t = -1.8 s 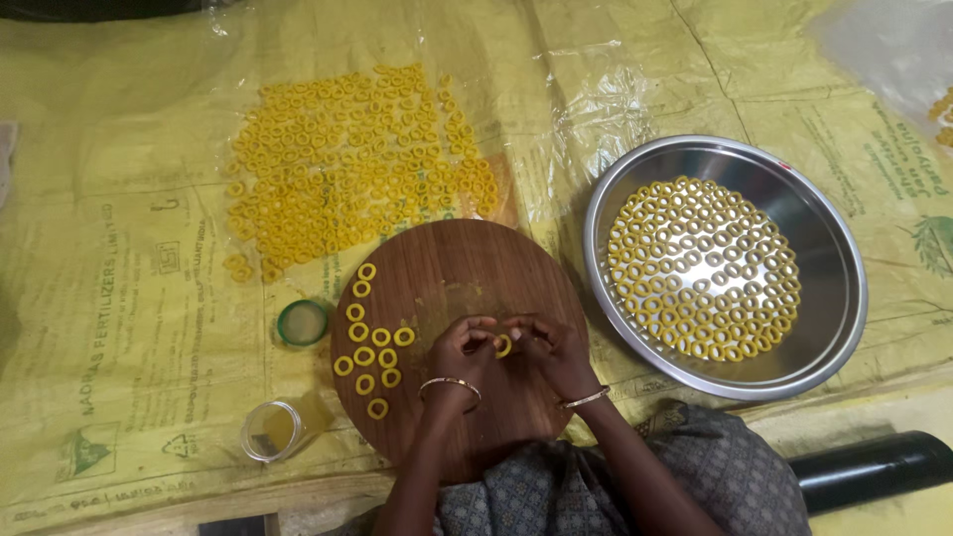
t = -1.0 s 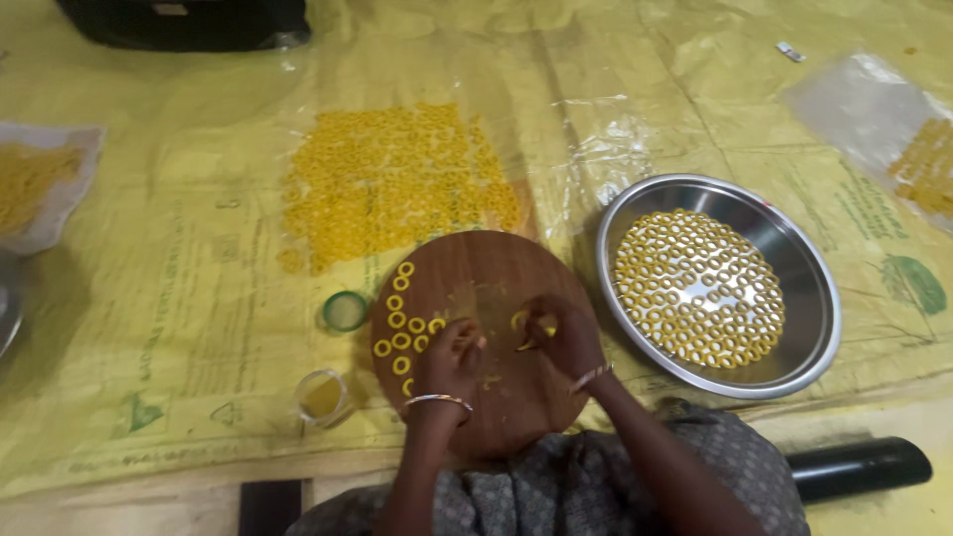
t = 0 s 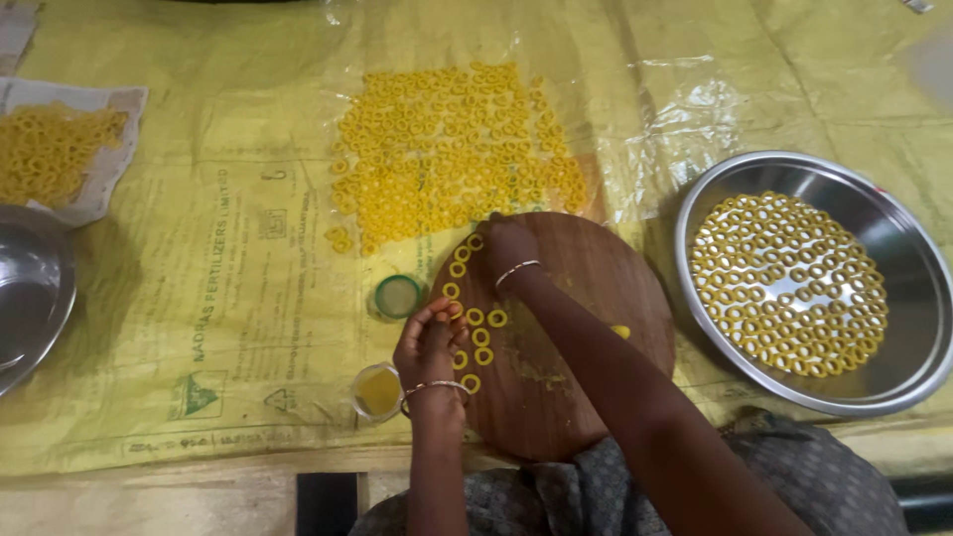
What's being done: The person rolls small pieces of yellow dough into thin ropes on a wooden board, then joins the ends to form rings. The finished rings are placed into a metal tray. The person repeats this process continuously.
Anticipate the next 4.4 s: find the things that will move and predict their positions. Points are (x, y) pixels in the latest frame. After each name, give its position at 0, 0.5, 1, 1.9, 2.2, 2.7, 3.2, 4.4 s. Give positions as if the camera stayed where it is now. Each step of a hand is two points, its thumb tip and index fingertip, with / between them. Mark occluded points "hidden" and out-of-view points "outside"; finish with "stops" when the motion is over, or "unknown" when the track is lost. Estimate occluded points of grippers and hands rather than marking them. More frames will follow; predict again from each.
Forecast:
lump of yellow dough: (619, 331) (619, 331) (597, 343) (562, 361) (602, 352) (591, 361) (598, 352) (597, 349)
left hand: (442, 312)/(445, 303) (455, 310)/(456, 302) (466, 318)/(472, 311) (475, 316)/(481, 308) (496, 314)/(501, 307) (485, 321)/(489, 314) (485, 317)/(491, 315) (490, 317)/(496, 312)
right hand: (484, 245)/(484, 238) (603, 326)/(586, 307) (560, 372)/(554, 353) (553, 380)/(555, 332) (560, 396)/(560, 346) (561, 415)/(551, 369) (562, 402)/(548, 363) (574, 401)/(568, 358)

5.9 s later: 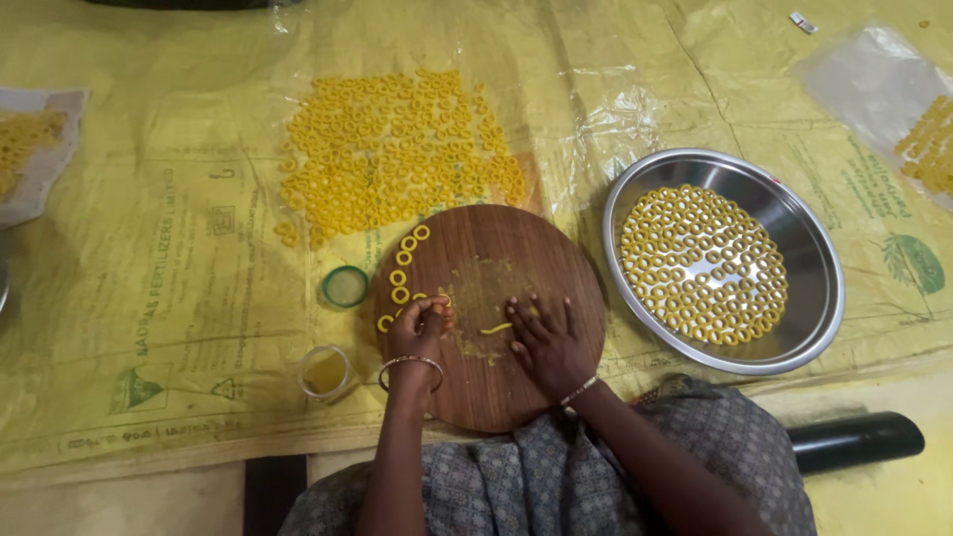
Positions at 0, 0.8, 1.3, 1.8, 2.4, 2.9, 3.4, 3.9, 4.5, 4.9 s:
lump of yellow dough: (532, 313) (540, 323) (542, 321) (546, 319) (546, 307) (557, 310) (563, 306) stops
left hand: (439, 307)/(444, 303) (443, 308)/(448, 303) (441, 309)/(444, 304) (446, 312)/(451, 309) (481, 326)/(480, 321) (516, 326)/(512, 324) (531, 318)/(525, 326) (533, 322)/(529, 317) stops
right hand: (514, 344)/(510, 305) (527, 363)/(522, 325) (530, 364)/(525, 326) (534, 353)/(529, 318) (585, 319)/(580, 307) (559, 347)/(547, 330) (543, 342)/(539, 332) (564, 329)/(556, 324) (554, 326)/(551, 323) (554, 324)/(547, 322)

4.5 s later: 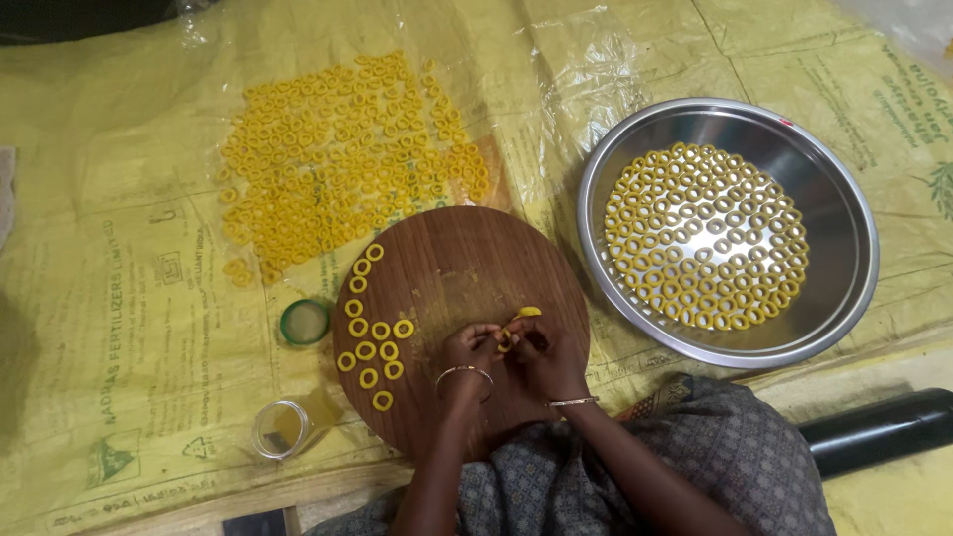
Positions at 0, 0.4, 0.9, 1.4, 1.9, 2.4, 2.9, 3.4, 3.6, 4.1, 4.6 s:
yellow dough ring: (505, 341) (504, 343) (493, 343) (484, 335) (475, 328) (490, 334) (491, 339) (490, 340) (491, 342) (485, 339) (477, 330)
left hand: (498, 332)/(498, 327) (500, 332)/(502, 327) (501, 335)/(497, 330) (496, 336)/(491, 331) (476, 319)/(470, 313) (488, 325)/(492, 321) (493, 328)/(493, 321) (486, 324)/(490, 318) (490, 331)/(492, 321) (489, 334)/(488, 328) (480, 325)/(475, 310)
right hand: (514, 337)/(511, 334) (512, 337)/(506, 335) (512, 346)/(500, 322) (510, 346)/(505, 325) (507, 342)/(501, 325) stops

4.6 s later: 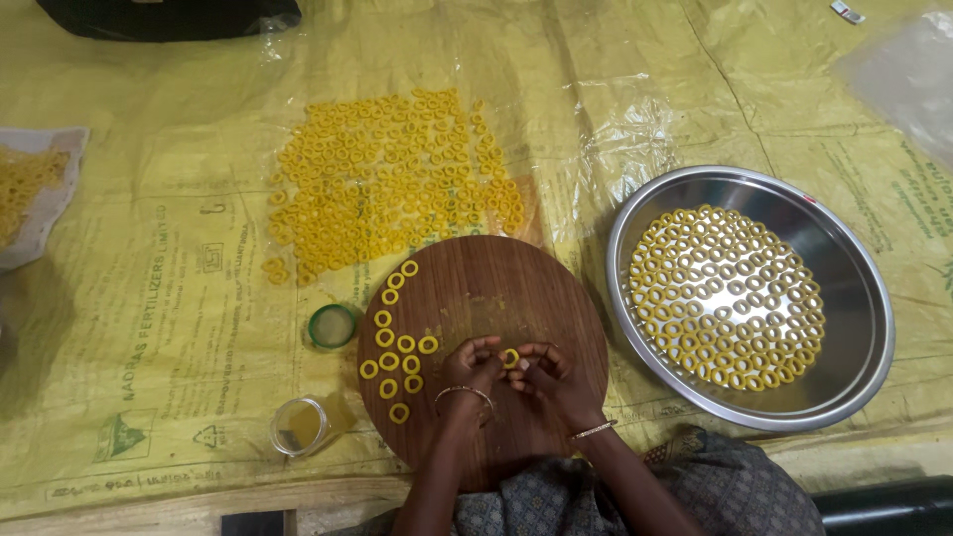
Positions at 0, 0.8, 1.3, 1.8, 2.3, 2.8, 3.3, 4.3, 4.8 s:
yellow dough ring: (509, 357) (484, 348) (438, 257) (429, 257) (423, 249) stops
left hand: (504, 354)/(499, 338) (478, 348)/(476, 334) (450, 328)/(440, 313) (452, 329)/(448, 315) (452, 334)/(452, 326) (403, 360)/(406, 352) (410, 349)/(412, 340) stops
right hand: (525, 363)/(519, 351) (501, 342)/(494, 340) (449, 250)/(451, 249) (454, 246)/(451, 243) (542, 395)/(530, 376) (481, 391)/(478, 368) (447, 382)/(445, 334) (482, 423)/(476, 378) (495, 428)/(486, 385)

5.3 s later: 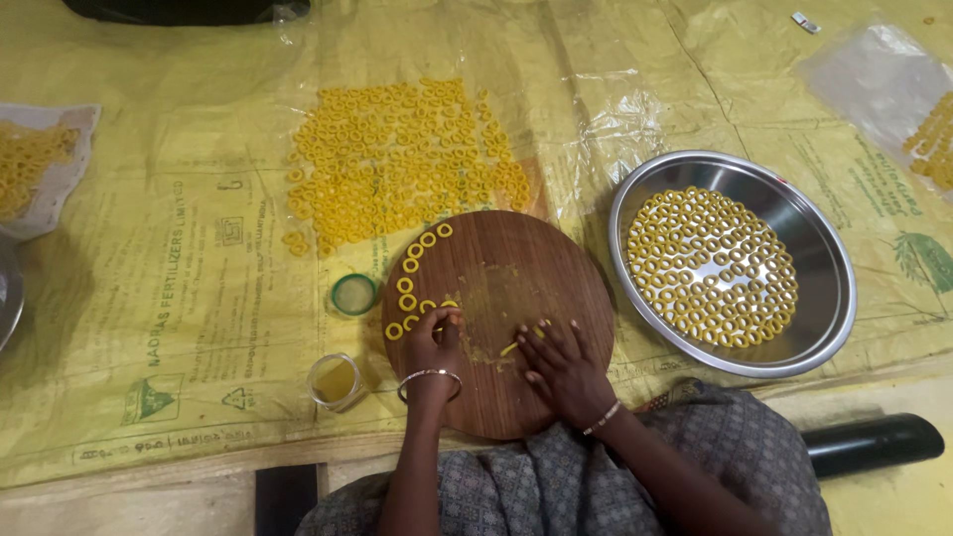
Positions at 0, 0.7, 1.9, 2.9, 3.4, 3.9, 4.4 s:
lump of yellow dough: (541, 326) (539, 327) (544, 314) (566, 316) (569, 312) (561, 307) (564, 302)
left hand: (455, 319)/(458, 316) (456, 320)/(458, 312) (461, 321)/(459, 312) (481, 351)/(479, 338) (517, 338)/(513, 325) (519, 327)/(514, 321) (531, 325)/(525, 329)
right hand: (527, 376)/(520, 336) (525, 369)/(518, 331) (527, 348)/(525, 311) (547, 353)/(548, 315) (595, 348)/(591, 326) (577, 346)/(570, 332) (561, 349)/(564, 334)

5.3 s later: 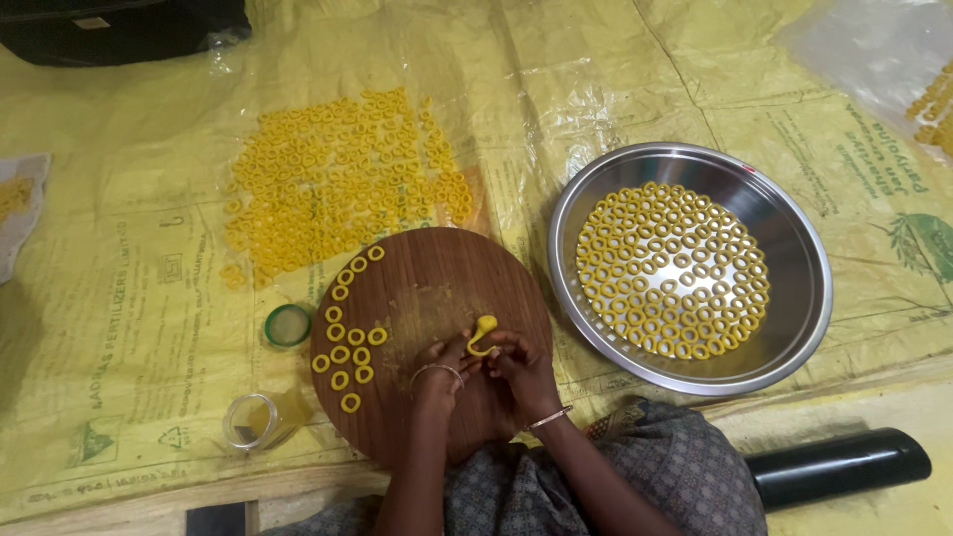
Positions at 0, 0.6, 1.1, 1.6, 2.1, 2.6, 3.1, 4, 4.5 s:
yellow dough ring: hidden (478, 351) (479, 353) (466, 351) (452, 349) (439, 347) (463, 347) stops
left hand: (466, 333)/(468, 340) (473, 337)/(473, 339) (477, 340)/(478, 341) (477, 348)/(473, 342) (466, 347)/(460, 345) (434, 342)/(435, 334) (460, 341)/(463, 333) (464, 345)/(460, 335) (464, 347)/(464, 340)
right hand: (496, 354)/(493, 340) (493, 350)/(484, 340) (489, 346)/(485, 337) (490, 355)/(477, 330) (486, 356)/(483, 335) (478, 346)/(471, 330) (475, 346)/(467, 344) stops

